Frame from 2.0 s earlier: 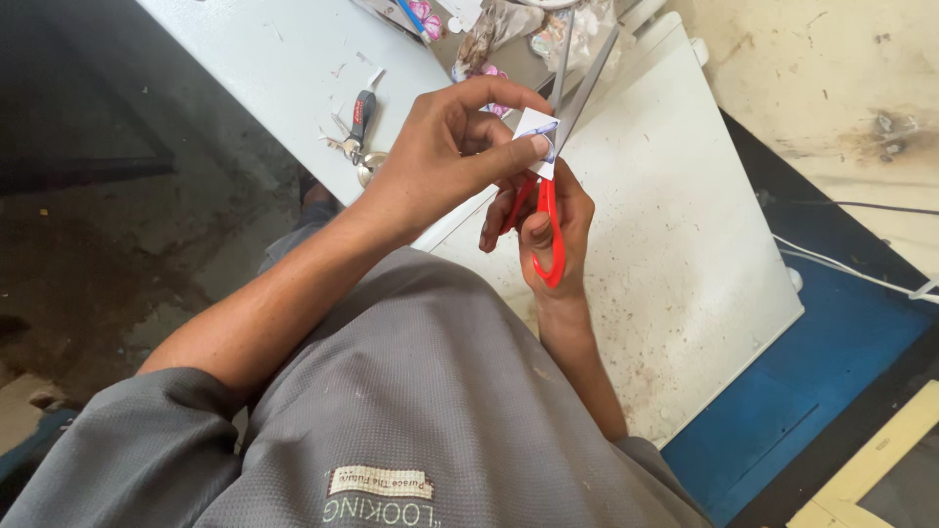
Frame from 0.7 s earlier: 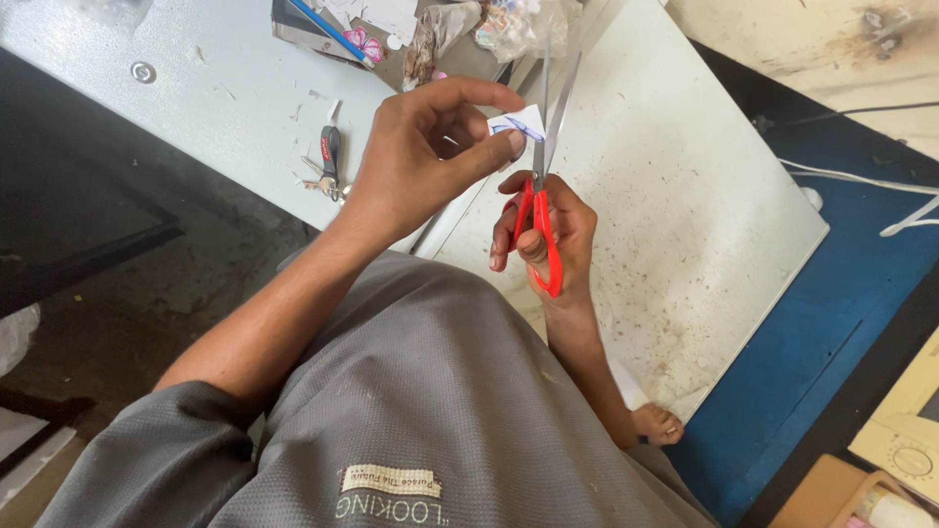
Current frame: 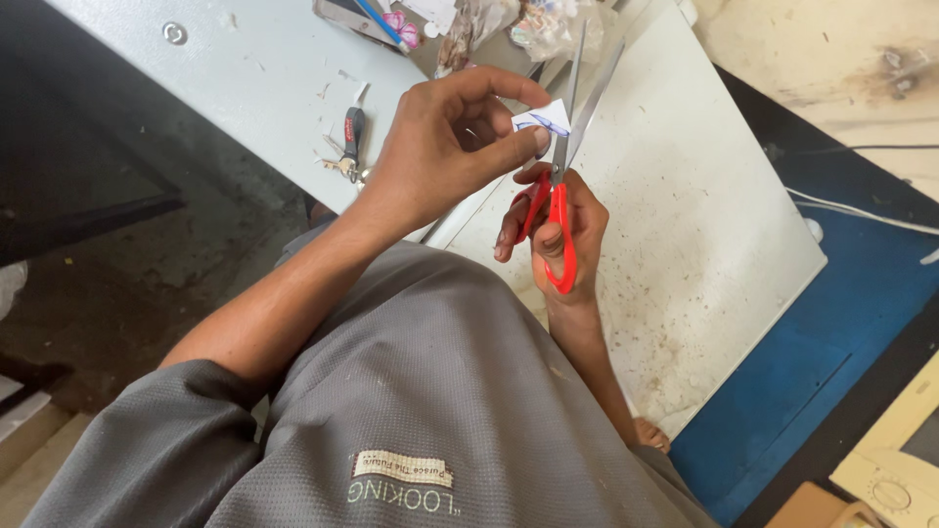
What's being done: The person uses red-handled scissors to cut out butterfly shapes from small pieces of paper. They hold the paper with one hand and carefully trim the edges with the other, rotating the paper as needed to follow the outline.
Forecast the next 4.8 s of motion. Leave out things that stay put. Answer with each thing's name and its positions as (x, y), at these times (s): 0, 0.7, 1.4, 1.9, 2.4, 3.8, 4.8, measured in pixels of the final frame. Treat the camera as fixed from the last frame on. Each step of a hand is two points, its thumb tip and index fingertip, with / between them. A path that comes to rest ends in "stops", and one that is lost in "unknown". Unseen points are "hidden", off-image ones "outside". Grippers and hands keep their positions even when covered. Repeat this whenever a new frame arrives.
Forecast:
red-handled scissors: (559, 170) (568, 151) (570, 155) (570, 169) (571, 173) (564, 173) (556, 181)
left hand: (538, 141)/(541, 103) (542, 130)/(535, 93) (541, 127)/(538, 95) (547, 124)/(527, 82) (551, 124)/(537, 95) (537, 134)/(524, 111) (527, 142)/(518, 116)
right hand: (557, 237)/(519, 184) (583, 225)/(527, 167) (582, 231)/(532, 174) (589, 242)/(539, 190) (593, 246)/(535, 190) (588, 243)/(526, 188) (578, 244)/(522, 197)

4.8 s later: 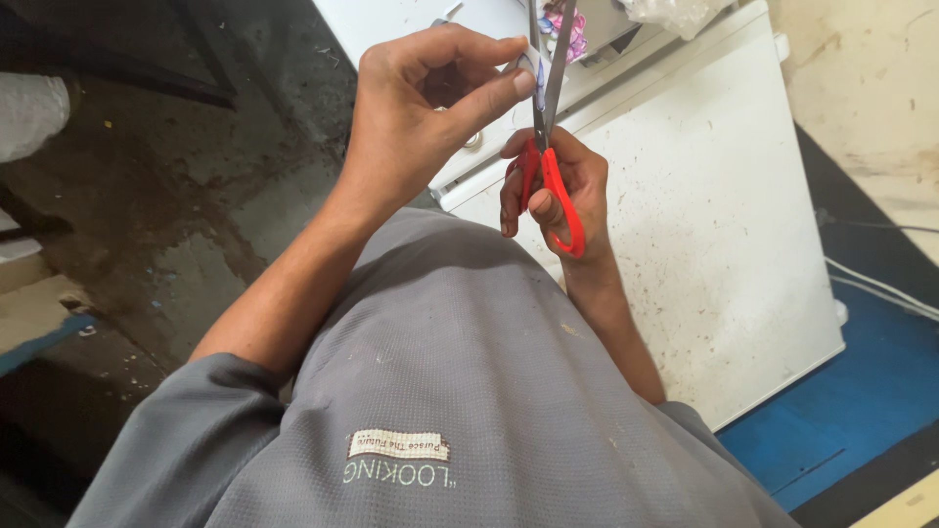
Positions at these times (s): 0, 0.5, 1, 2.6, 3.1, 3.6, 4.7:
red-handled scissors: (541, 136) (549, 132) (549, 125) (565, 165) (654, 170) (653, 201) (661, 182)
small paper with blue butterfly print: (533, 67) (532, 75) (527, 71) (552, 117) (669, 125) (661, 160) (673, 136)
left hand: (519, 82)/(517, 52) (515, 79)/(514, 48) (502, 84)/(500, 64) unknown
right hand: (543, 204)/(506, 151) (546, 200)/(514, 152) (551, 188)/(514, 145) (573, 214)/(531, 178) (647, 226)/(614, 181) (640, 252)/(609, 208) (641, 234)/(617, 186)

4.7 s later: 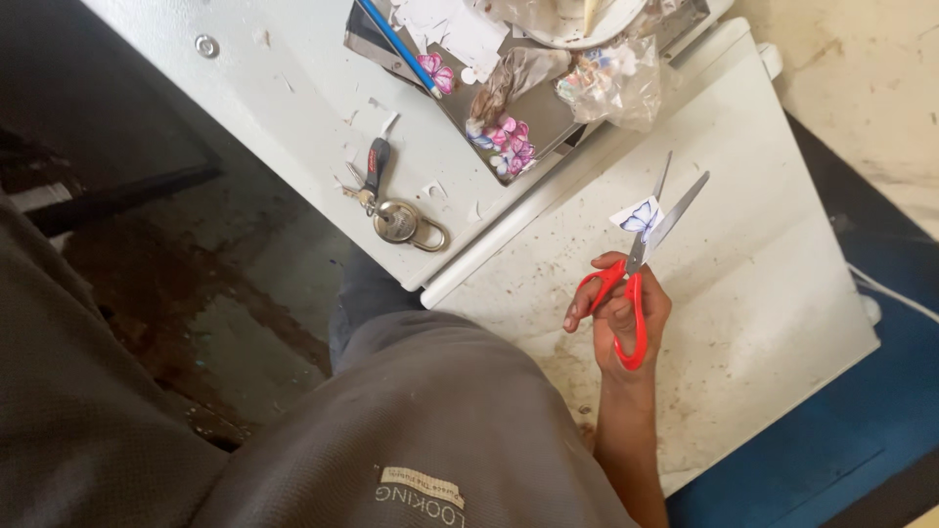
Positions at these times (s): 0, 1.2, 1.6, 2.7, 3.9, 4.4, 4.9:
red-handled scissors: (635, 257) (623, 243) (621, 248) (609, 248) (604, 240) (614, 225) (589, 226)
small paper with blue butterfly print: (640, 217) (617, 201) (617, 205) (602, 208) (597, 209) (601, 212) (578, 192)
left hand: (272, 63)/(266, 60) (616, 213)/(610, 193) (618, 216)/(608, 197) (602, 216)/(593, 201) (587, 219)/(584, 202) (594, 213)/(587, 204) (576, 206)/(570, 178)
right hand: (623, 308)/(598, 259) (635, 298)/(581, 250) (632, 301)/(578, 253) (615, 304)/(571, 258) (622, 291)/(566, 250) (625, 277)/(577, 236) (601, 285)/(557, 241)

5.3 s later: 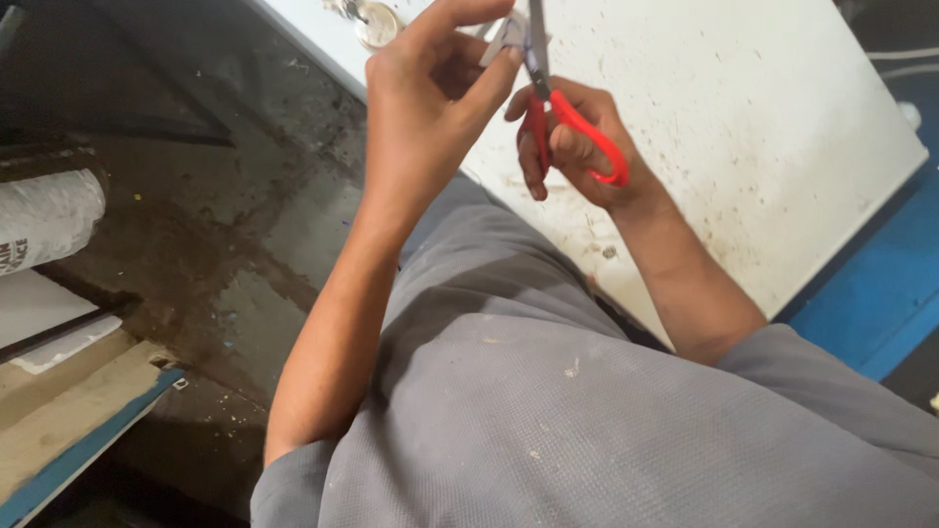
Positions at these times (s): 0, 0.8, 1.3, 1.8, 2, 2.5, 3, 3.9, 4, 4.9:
red-handled scissors: (541, 84) (551, 47) (573, 34) (581, 24) (591, 12) outside outside outside outside (680, 82)
small paper with blue butterfly print: (509, 40) (527, 0) outside outside outside outside outside outside outside (688, 48)
left hand: (511, 55)/(501, 7) (526, 20)/outside (543, 7)/outside outside outside outside outside outside outside (493, 143)/(473, 104)
right hand: (570, 139)/(514, 119) (572, 99)/(520, 88) (583, 100)/(532, 64) (596, 90)/(541, 52) (595, 87)/(546, 44) (620, 76)/(553, 26) (631, 65)/(555, 4) (608, 65)/(549, 19) (608, 65)/(551, 21) (664, 91)/(655, 78)

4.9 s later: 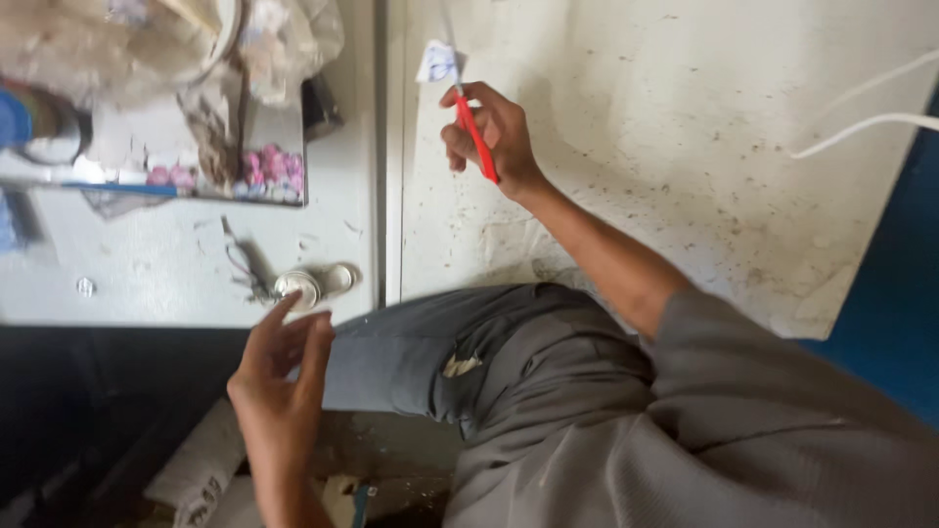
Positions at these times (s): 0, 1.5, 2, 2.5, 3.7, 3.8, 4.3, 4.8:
red-handled scissors: (461, 94) (496, 206) (518, 253) (535, 261) (529, 245) (525, 236) (559, 200) (601, 151)
small paper with blue butterfly print: (439, 63) (477, 171) (482, 218) (491, 247) (474, 234) (469, 230) (495, 216) (542, 138)
left hand: (323, 322)/(294, 297) (473, 185)/(464, 152) (481, 252)/(464, 190) (489, 275)/(483, 208) (475, 264)/(452, 206) (475, 257)/(447, 204) (505, 240)/(469, 183) (386, 346)/(358, 345)
right hand: (445, 127)/(443, 102) (485, 246)/(473, 219) (536, 358)/(488, 257) (546, 374)/(505, 263) (589, 353)/(493, 235) (595, 343)/(492, 233) (639, 292)/(532, 222) (718, 228)/(565, 188)

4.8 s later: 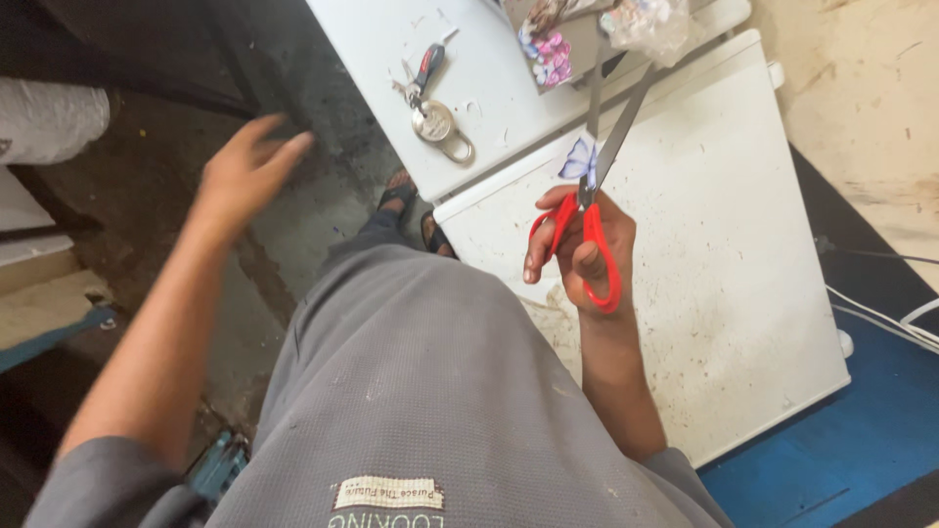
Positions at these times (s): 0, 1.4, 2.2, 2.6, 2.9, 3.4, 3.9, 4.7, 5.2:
red-handled scissors: (587, 194) (565, 150) (599, 164) (614, 183) (617, 186) (608, 180) (593, 171) (582, 161) (576, 157)
small paper with blue butterfly print: (580, 158) (558, 105) (603, 118) (629, 143) (633, 148) (626, 137) (606, 124) (586, 121) (578, 112)
left hand: (305, 161)/(279, 139) (553, 117)/(558, 87) (594, 131)/(602, 104) (618, 156)/(625, 131) (623, 161)/(629, 135) (616, 146)/(625, 124) (595, 131)/(610, 107) (580, 124)/(592, 104) (571, 120)/(579, 95)
right hand: (594, 256)/(542, 202) (558, 208)/(527, 156) (583, 224)/(554, 169) (590, 233)/(568, 182) (584, 232)/(568, 186) (572, 219)/(563, 189) (557, 211)/(553, 174) (559, 203)/(544, 165) (558, 200)/(543, 158)

